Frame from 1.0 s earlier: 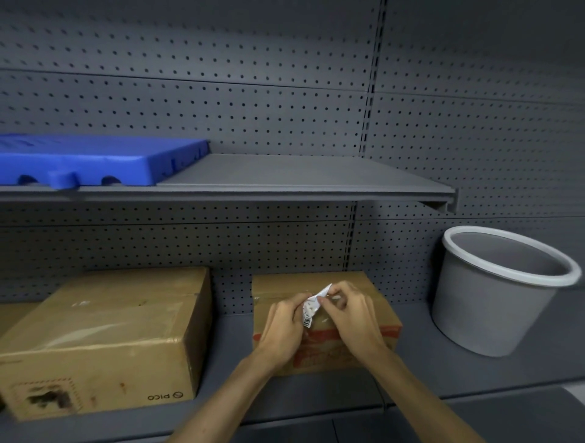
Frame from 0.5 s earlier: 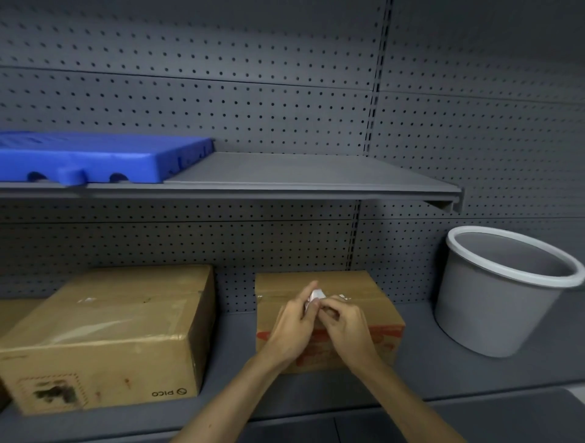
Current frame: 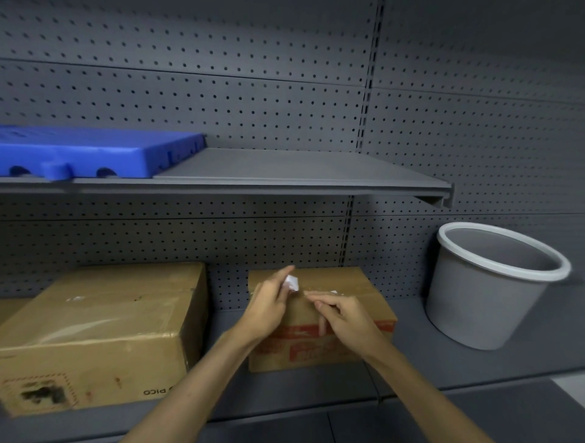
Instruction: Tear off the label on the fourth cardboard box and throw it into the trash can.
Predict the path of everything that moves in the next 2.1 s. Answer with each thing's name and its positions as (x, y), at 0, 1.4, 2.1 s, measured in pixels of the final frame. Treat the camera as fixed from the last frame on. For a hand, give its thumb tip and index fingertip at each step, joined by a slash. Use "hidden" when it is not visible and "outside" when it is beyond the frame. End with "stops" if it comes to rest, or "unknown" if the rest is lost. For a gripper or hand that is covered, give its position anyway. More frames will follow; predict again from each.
white printed paper label: (292, 283) (386, 266) (513, 232)
left hand: (288, 282)/(293, 262) (387, 261)/(380, 265) (513, 223)/(505, 221)
right hand: (318, 301)/(304, 293) (444, 274)/(434, 278) (578, 242)/(569, 245)

